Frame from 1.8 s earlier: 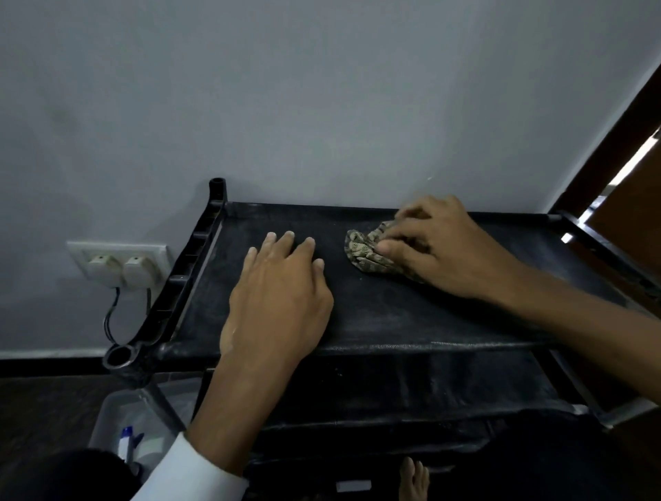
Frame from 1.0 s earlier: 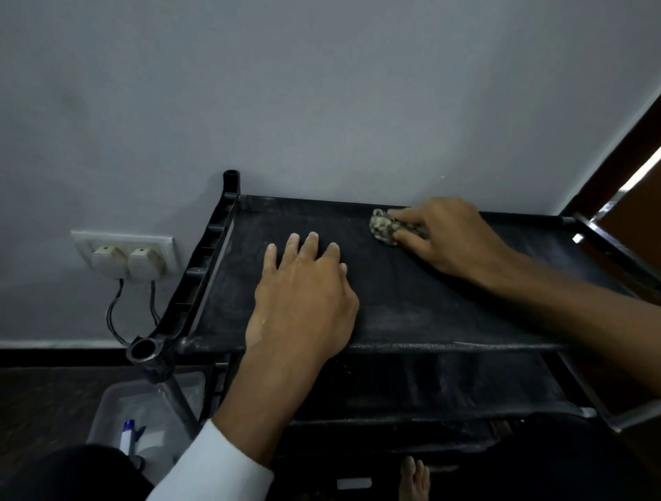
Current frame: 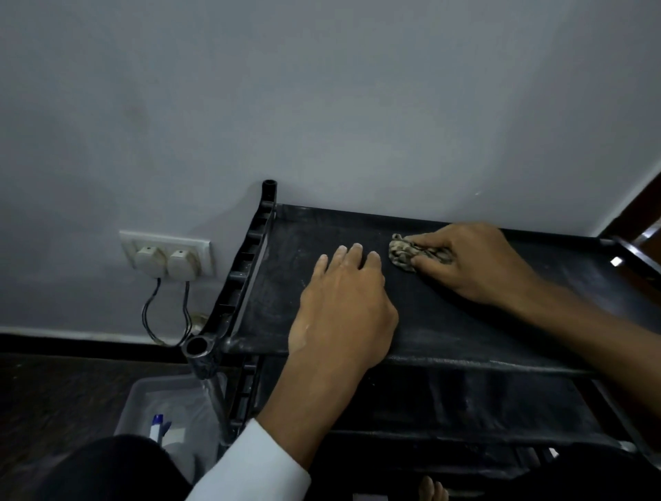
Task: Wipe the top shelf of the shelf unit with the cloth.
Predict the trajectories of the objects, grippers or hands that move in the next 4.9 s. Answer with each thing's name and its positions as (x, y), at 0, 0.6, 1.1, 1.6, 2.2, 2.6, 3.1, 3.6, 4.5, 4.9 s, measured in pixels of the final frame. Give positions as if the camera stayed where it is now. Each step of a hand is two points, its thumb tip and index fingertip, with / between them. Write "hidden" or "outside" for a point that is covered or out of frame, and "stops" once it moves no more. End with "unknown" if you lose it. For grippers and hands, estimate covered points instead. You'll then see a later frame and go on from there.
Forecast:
patterned cleaning cloth: (411, 253) (541, 316) (554, 288) (498, 263) (485, 248) (550, 317) (568, 278) (621, 330) (648, 340) (627, 316)
left hand: (377, 274)/(374, 238) (453, 314)/(480, 282) (505, 292)/(490, 265) (498, 294)/(480, 266) (501, 295)/(479, 266) (490, 296)/(468, 270) (568, 287)/(552, 263) (577, 290)/(552, 278) (557, 293)/(562, 307) (565, 295)/(569, 307)
right hand: (414, 259)/(403, 237) (548, 339)/(523, 305) (558, 296)/(545, 271) (505, 267)/(497, 244) (491, 253)/(482, 229) (558, 324)/(538, 295) (573, 280)/(566, 261) (635, 335)/(609, 313) outside/(624, 329) (643, 319)/(610, 299)

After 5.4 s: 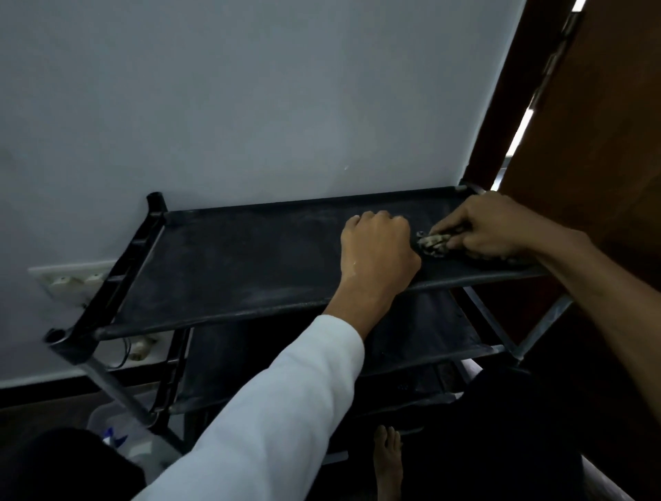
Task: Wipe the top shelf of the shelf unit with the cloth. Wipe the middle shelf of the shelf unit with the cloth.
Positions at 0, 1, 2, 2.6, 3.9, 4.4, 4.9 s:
patterned cleaning cloth: (435, 244) (379, 392) (280, 359) (255, 357) (223, 352) (215, 316) (214, 362)
left hand: (399, 243)/(397, 245) (244, 375)/(253, 362) (236, 374)/(232, 331) (225, 382)/(216, 341) (214, 390)/(210, 363) (216, 389)/(201, 350) (213, 397)/(207, 384)
right hand: (447, 243)/(428, 231) (389, 372)/(380, 367) (281, 351)/(267, 332) (262, 364)/(245, 342) (222, 364)/(213, 342) (215, 324)/(220, 310) (209, 377)/(216, 368)

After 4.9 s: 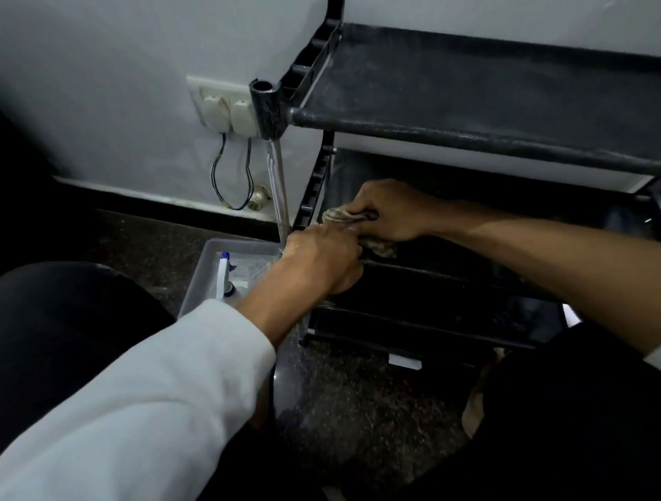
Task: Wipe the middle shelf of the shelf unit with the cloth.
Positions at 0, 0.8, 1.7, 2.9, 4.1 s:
patterned cleaning cloth: (349, 220) (347, 182) (488, 215) (405, 232) (489, 244)
left hand: (349, 250)/(340, 238) (336, 225)/(334, 186) (404, 222)/(402, 186) (374, 194)/(383, 174) (376, 197)/(386, 180)
right hand: (342, 232)/(347, 228) (350, 189)/(359, 186) (484, 214)/(488, 223) (408, 238)/(401, 225) (494, 254)/(485, 237)

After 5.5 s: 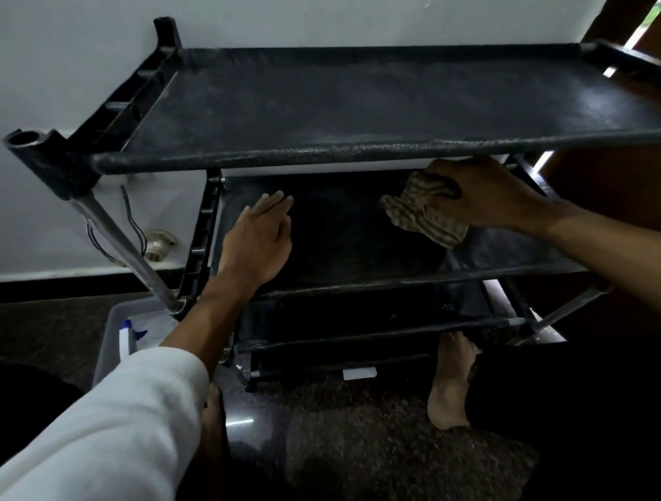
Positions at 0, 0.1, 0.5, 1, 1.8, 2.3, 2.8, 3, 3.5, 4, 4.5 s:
patterned cleaning cloth: (423, 210) (428, 211) (408, 211) (449, 250) (437, 218) (482, 252) (508, 240) (500, 248) (371, 247) (272, 201) (259, 241)
left hand: (282, 215)/(288, 192) (282, 214)/(288, 192) (284, 215)/(290, 193) (381, 220)/(387, 201) (383, 231)/(387, 215) (381, 230)/(386, 213) (382, 230)/(387, 214) (380, 230)/(385, 213) (346, 214)/(350, 197) (245, 233)/(253, 198) (226, 238)/(231, 184)
right hand: (427, 202)/(422, 178) (434, 202)/(430, 175) (401, 226)/(403, 204) (467, 256)/(437, 249) (441, 227)/(428, 214) (482, 264)/(456, 251) (515, 252)/(486, 236) (502, 261)/(477, 244) (368, 254)/(359, 250) (271, 208)/(267, 209) (269, 246)/(257, 250)

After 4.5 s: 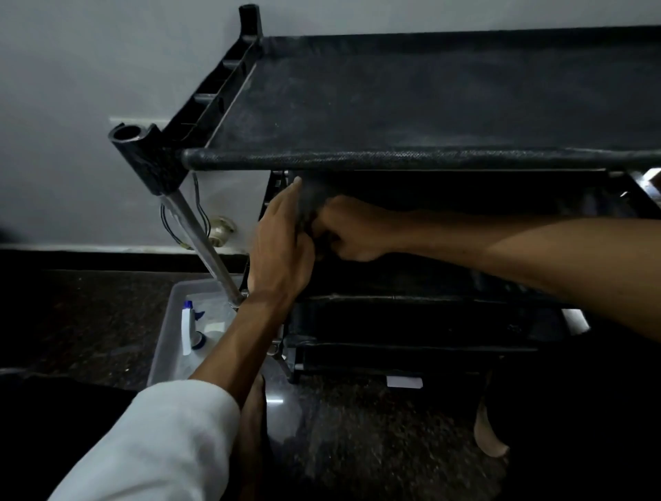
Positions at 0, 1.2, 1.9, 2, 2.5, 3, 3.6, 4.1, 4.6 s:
patterned cleaning cloth: (321, 239) (604, 229) (634, 261) (630, 264) (444, 234) (463, 235) (444, 236) (493, 204) (534, 268)
left hand: (291, 235)/(301, 179) (514, 243)/(540, 214) (516, 246)/(536, 217) (519, 242)/(544, 208) (377, 221)/(391, 192) (373, 225)/(377, 199) (369, 221)/(375, 195) (398, 218)/(404, 193) (429, 237)/(442, 212)
right hand: (331, 244)/(318, 248) (624, 240)/(590, 234) (636, 277)/(604, 259) (629, 278)/(599, 262) (445, 241)/(427, 224) (462, 245)/(452, 235) (449, 245)/(435, 227) (505, 209)/(497, 218) (540, 278)/(509, 261)

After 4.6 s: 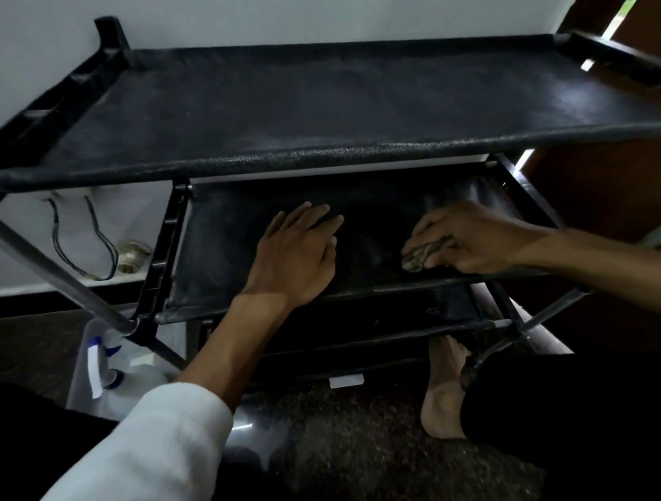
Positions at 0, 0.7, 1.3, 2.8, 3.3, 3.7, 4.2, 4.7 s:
patterned cleaning cloth: (424, 254) (510, 231) (468, 189) (208, 233) (246, 224) (327, 255) (314, 229) (363, 244)
left hand: (329, 237)/(340, 212) (363, 234)/(375, 212) (356, 241)/(366, 219) (169, 248)/(183, 209) (223, 223)/(210, 197) (225, 221)/(223, 204) (278, 222)/(275, 201) (313, 255)/(313, 220)
right hand: (431, 262)/(403, 250) (524, 240)/(494, 224) (475, 194)/(468, 189) (218, 246)/(214, 247) (238, 238)/(239, 239) (318, 270)/(303, 251) (298, 232)/(318, 245) (337, 217)/(345, 216)

